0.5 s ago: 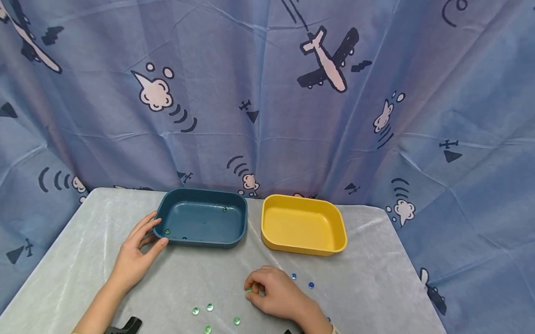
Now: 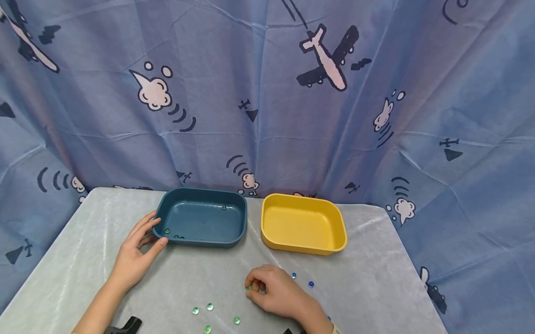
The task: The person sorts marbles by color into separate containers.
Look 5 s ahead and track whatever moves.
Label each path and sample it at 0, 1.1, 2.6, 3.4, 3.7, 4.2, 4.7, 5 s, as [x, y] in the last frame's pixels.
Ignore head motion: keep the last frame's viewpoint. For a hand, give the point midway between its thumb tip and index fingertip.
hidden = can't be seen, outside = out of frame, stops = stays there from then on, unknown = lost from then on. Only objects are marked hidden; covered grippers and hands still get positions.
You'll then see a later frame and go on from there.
green glass marble: [251, 288] [245, 260] [229, 221] [223, 229] [207, 239] stops
right hand: [255, 291] [251, 259] [237, 221] [236, 219] [235, 219] [235, 221] [236, 226] [239, 231]

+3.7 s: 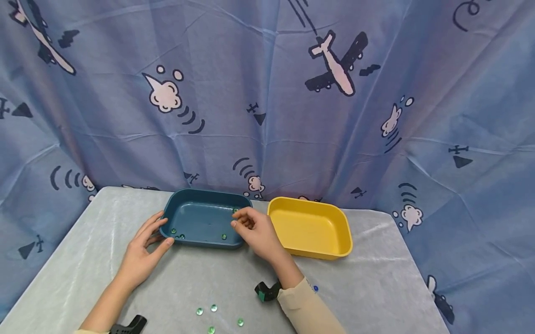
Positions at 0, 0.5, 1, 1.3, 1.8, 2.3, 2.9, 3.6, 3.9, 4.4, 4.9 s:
right hand: [241, 221] [241, 223] [242, 228] [244, 233] [249, 247] [253, 274] [246, 305] [246, 322] stops

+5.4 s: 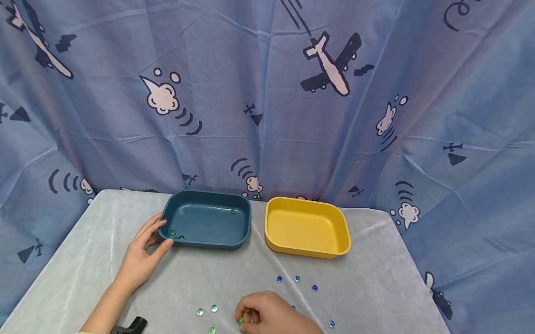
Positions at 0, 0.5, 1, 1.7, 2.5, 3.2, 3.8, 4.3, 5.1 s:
green glass marble: [241, 321] [241, 312] [243, 284] [237, 255] [232, 231] [233, 223] hidden hidden hidden
right hand: [247, 324] [248, 314] [250, 286] [244, 256] [239, 232] [239, 227] [240, 229] [240, 229] [234, 255]

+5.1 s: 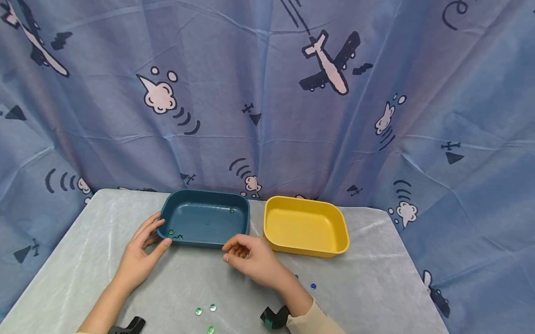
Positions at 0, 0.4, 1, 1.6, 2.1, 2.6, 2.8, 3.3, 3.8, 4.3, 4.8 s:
green glass marble: [212, 307] [212, 307] [212, 307] [212, 307] [211, 306] [210, 306] [209, 307] [209, 308] [208, 301] [211, 285] [222, 258]
right hand: [232, 254] [226, 270] [219, 292] [217, 301] [216, 306] [216, 309] [216, 310] [216, 311] [216, 304] [220, 290] [230, 260]

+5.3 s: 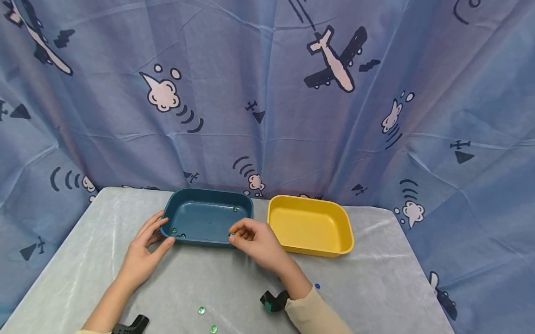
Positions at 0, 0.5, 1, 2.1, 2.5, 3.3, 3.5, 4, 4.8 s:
green glass marble: [231, 235] [232, 229] [223, 215] hidden hidden hidden hidden hidden hidden
right hand: [238, 236] [240, 231] [242, 230] [232, 248] [226, 260] [209, 303] [208, 307] [207, 313] [207, 314]

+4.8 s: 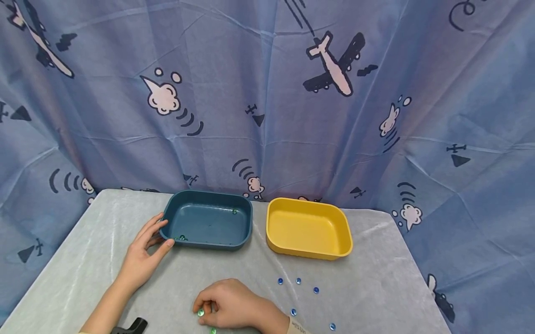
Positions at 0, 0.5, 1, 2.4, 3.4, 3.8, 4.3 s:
green glass marble: [201, 313] [201, 313] [201, 309] [223, 251] [230, 235] [224, 228] [224, 228]
right hand: [206, 317] [207, 317] [207, 314] [229, 252] [238, 237] [238, 237] [237, 243]

